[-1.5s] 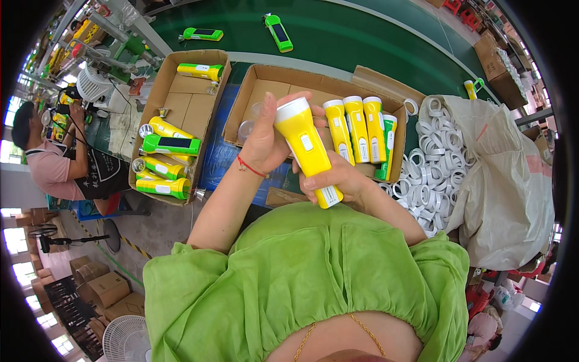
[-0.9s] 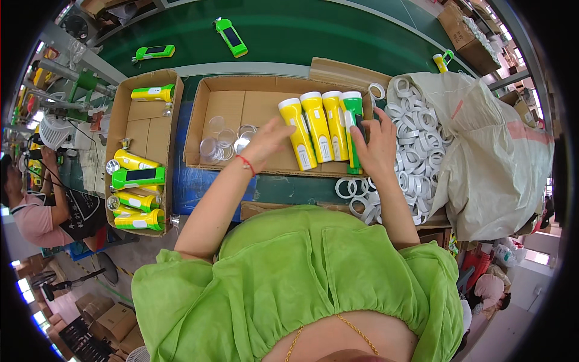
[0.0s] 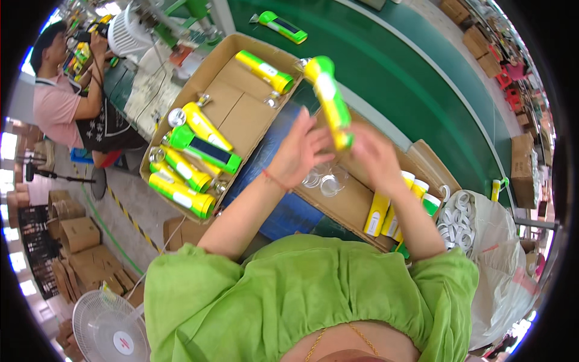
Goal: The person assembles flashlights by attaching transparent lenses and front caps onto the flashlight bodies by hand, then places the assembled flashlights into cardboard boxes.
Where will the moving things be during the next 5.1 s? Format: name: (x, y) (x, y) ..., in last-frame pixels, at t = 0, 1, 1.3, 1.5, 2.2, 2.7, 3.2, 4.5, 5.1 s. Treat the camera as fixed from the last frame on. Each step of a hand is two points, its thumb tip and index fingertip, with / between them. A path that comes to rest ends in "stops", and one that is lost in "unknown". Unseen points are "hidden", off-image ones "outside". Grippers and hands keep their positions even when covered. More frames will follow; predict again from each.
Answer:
yellow and green flashlight: (329, 100) (289, 243) (285, 232) (274, 228) (283, 210) (295, 215) (304, 246) (364, 256) (347, 250)
clear round lens: hidden hidden hidden hidden hidden (333, 150) (335, 217) (371, 234) (357, 228)
white plastic ring cap: hidden hidden hidden hidden hidden hidden hidden (380, 227) (360, 247)
left hand: (310, 116)/(324, 120) (320, 235)/(326, 214) (300, 210)/(306, 192) (295, 212)/(292, 188) (307, 213)/(294, 186) (319, 216)/(307, 190) (335, 240)/(332, 206) (382, 253)/(383, 222) (359, 215)/(357, 217)
right hand: (354, 146)/(344, 127) (326, 213)/(331, 183) (322, 181)/(323, 151) (323, 147)/(331, 136) (326, 153)/(334, 139) (335, 152)/(341, 142) (333, 223)/(330, 197) (387, 217)/(385, 200) (344, 246)/(357, 236)

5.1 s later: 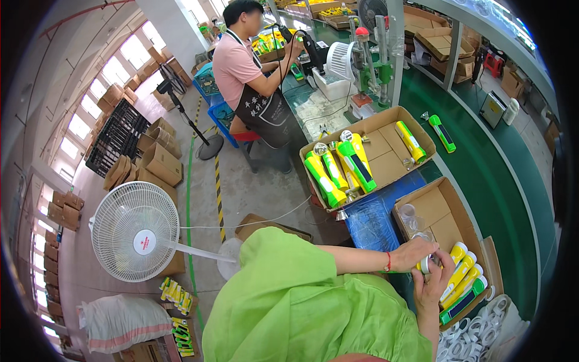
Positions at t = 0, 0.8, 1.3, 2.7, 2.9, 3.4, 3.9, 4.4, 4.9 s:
yellow and green flashlight: (423, 263) (391, 259) (402, 256) (516, 237) stops
yellow and green flashlight: (356, 166) hidden hidden (357, 166) (386, 182) (390, 253) (399, 241) (429, 260) (434, 271)
white plastic ring cap: (434, 262) (421, 260) (434, 253) (525, 245) stops
clear round lens: hidden hidden hidden hidden hidden (434, 238) (426, 241) (424, 256) (436, 255)
left hand: (437, 248)/(432, 258) (423, 280)/(427, 276) (435, 278)/(446, 256) (353, 153)/(329, 137) (390, 177)/(394, 154) (414, 244)/(415, 248) (411, 224)/(415, 225) (421, 264)/(437, 248) (432, 251)/(440, 250)
right hand: (418, 270)/(432, 259) (450, 278)/(459, 256) (460, 273)/(464, 250) (462, 251)/(463, 242) (441, 242)/(448, 226) (413, 250)/(418, 236) (424, 248)/(433, 243) (426, 257)/(431, 246) (465, 322)/(467, 320)

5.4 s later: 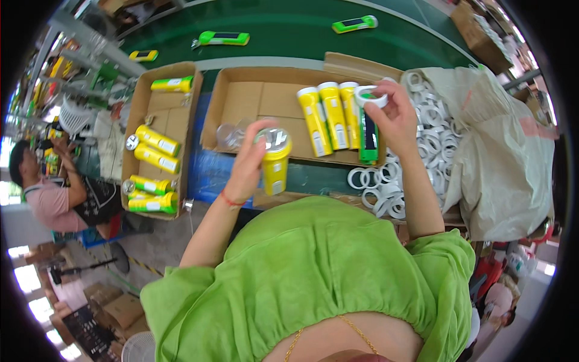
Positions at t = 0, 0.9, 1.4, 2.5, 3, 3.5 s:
yellow and green flashlight: (275, 161) (275, 138) (269, 175) (260, 84) (286, 33) (286, 33)
yellow and green flashlight: (223, 39) (223, 39) (223, 39) (223, 39) (223, 39) (190, 69)
white plastic ring cap: (370, 97) (297, 121) (308, 145) (240, 60) (300, 20) (300, 20)
left hand: (264, 140)/(272, 123) (274, 146)/(267, 114) (283, 180)/(293, 174) (265, 127)/(254, 112) (221, 158)/(209, 143) (182, 124)/(181, 115)
right hand: (365, 111)/(371, 90) (293, 141)/(296, 105) (320, 152)/(307, 120) (277, 101)/(281, 98) (274, 44)/(282, 20) (213, 88)/(218, 87)

